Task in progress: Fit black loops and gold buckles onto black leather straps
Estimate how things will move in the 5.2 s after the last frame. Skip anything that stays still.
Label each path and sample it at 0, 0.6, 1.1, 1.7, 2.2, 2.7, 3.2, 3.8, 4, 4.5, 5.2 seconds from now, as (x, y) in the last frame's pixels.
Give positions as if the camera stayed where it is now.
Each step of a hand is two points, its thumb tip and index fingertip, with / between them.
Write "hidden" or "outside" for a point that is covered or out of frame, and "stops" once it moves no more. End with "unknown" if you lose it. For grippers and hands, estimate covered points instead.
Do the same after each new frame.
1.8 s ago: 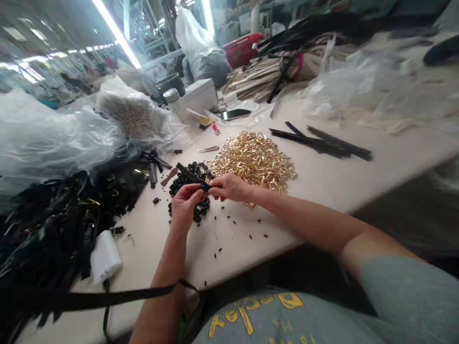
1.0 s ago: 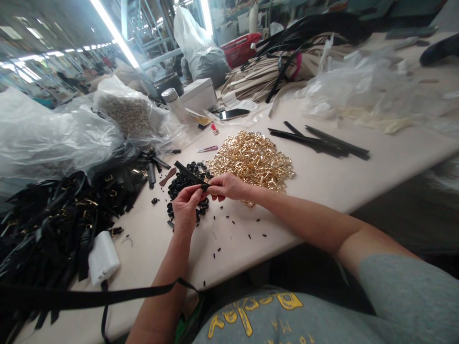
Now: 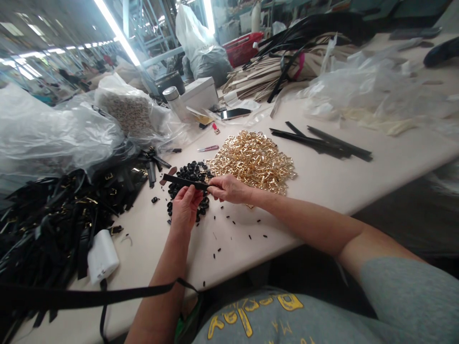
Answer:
black leather strap: (301, 139) (301, 139) (301, 139) (301, 139) (301, 139) (308, 137) (289, 124) (212, 184) (213, 186) (214, 189) (216, 192)
left hand: (194, 185)/(191, 188) (204, 189)/(200, 187) (200, 187)/(201, 190) (90, 199)/(101, 201) (176, 188)/(165, 181) (180, 188)/(169, 180) (184, 188)/(177, 180) (195, 189)/(190, 182) (198, 189)/(193, 181) (201, 190)/(197, 181) (205, 194)/(207, 194)
right hand: (209, 190)/(213, 196) (208, 190)/(213, 196) (207, 190)/(211, 195) (209, 188)/(213, 191) (214, 175)/(220, 177) (301, 133)/(302, 132) (284, 125)/(282, 126) (215, 181)/(216, 182) (211, 192)/(209, 185) (209, 192)/(212, 191) (210, 194)/(213, 193)

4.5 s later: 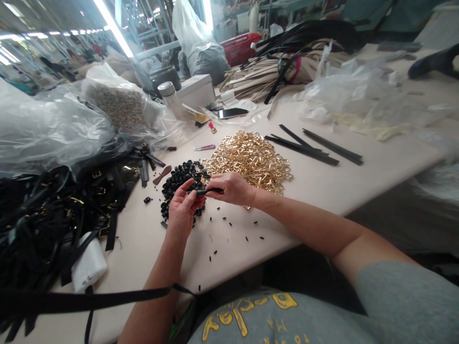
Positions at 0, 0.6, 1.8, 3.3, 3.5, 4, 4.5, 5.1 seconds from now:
black leather strap: (212, 190) (213, 193) (217, 181) (215, 192) (214, 192) (226, 182) (228, 178) (223, 186)
small black loop: hidden hidden hidden hidden hidden hidden (153, 193) (199, 192)
left hand: (197, 191)/(193, 181) (202, 195)/(203, 195) (196, 202)/(196, 203) (198, 191)/(201, 197) (197, 192)/(201, 197) (158, 189)/(160, 189) (156, 197)/(155, 193) (199, 191)/(197, 189)
right hand: (206, 193)/(208, 192) (207, 195)/(210, 194) (210, 184)/(213, 185) (204, 198)/(203, 191) (203, 196)/(203, 191) (210, 187)/(214, 189) (211, 181)/(215, 184) (208, 189)/(213, 192)

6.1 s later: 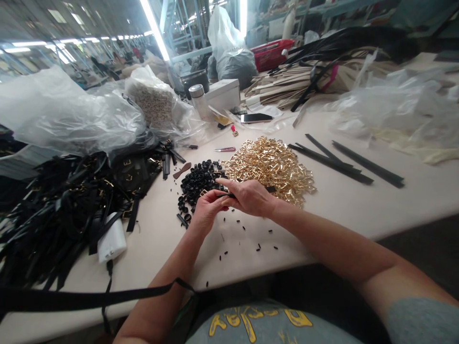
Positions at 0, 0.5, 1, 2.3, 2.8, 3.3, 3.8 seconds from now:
black leather strap: (240, 193) (243, 192) (246, 183) (257, 170) (256, 171) (258, 170) (242, 181)
gold buckle: hidden hidden hidden hidden (250, 206) (253, 202) (221, 181)
left hand: (229, 197)/(226, 197) (225, 196)/(223, 195) (222, 195)/(218, 193) (251, 212)/(254, 209) (249, 210)/(247, 208) (249, 207)/(251, 206) (221, 183)/(215, 180)
right hand: (221, 200)/(219, 182) (224, 199)/(227, 193) (233, 185)/(237, 185) (241, 170)/(243, 169) (241, 171)/(242, 171) (242, 170)/(243, 170) (233, 184)/(236, 183)

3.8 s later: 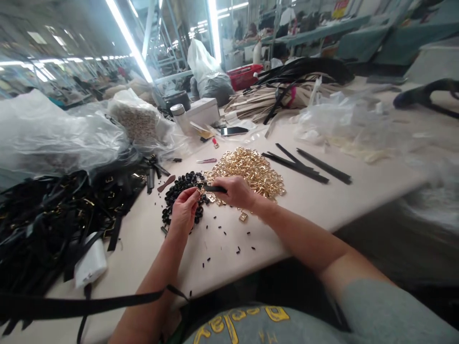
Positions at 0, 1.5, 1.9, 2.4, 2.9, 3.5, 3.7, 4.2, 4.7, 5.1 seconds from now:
right hand: (210, 192)/(214, 191) (207, 199)/(212, 205) (206, 197)/(209, 202) (207, 196)/(211, 200) (207, 197)/(209, 200) (208, 197)/(209, 199) (207, 197)/(208, 199) stops

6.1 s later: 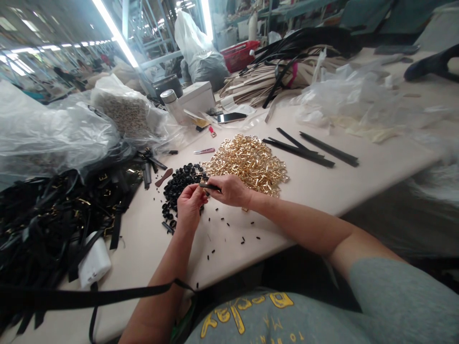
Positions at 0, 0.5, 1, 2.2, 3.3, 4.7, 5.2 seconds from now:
black leather strap: (214, 187) (216, 182) (216, 186) (218, 179) (214, 187) (212, 191) (210, 189)
right hand: (207, 189)/(211, 191) (208, 189)/(211, 192) (211, 193)/(211, 196) (209, 175)/(215, 188) (210, 187)/(213, 188) (211, 195)/(208, 200) (210, 191)/(206, 196)

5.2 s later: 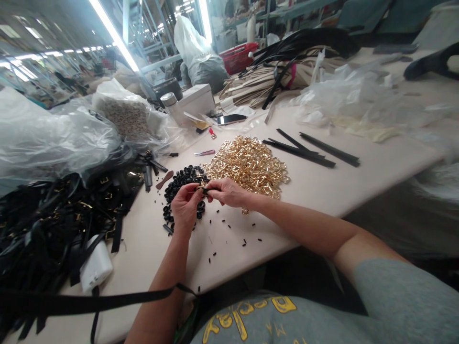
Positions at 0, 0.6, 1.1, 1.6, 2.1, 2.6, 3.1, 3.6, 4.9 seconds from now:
black leather strap: (211, 191) (213, 191) (213, 189) (215, 190) (213, 189) (213, 191) (214, 179) (209, 190) (213, 193)
gold buckle: (202, 188) (203, 189) (205, 188) (206, 188) (203, 189) (204, 187) (202, 176) (201, 187) (204, 190)
right hand: (210, 193)/(207, 198) (210, 195)/(209, 199) (210, 194)/(204, 188) (211, 194)/(213, 193) (209, 195)/(205, 193) (216, 193)/(214, 194) (212, 183)/(213, 186) (208, 193)/(203, 195) (208, 197)/(209, 201)

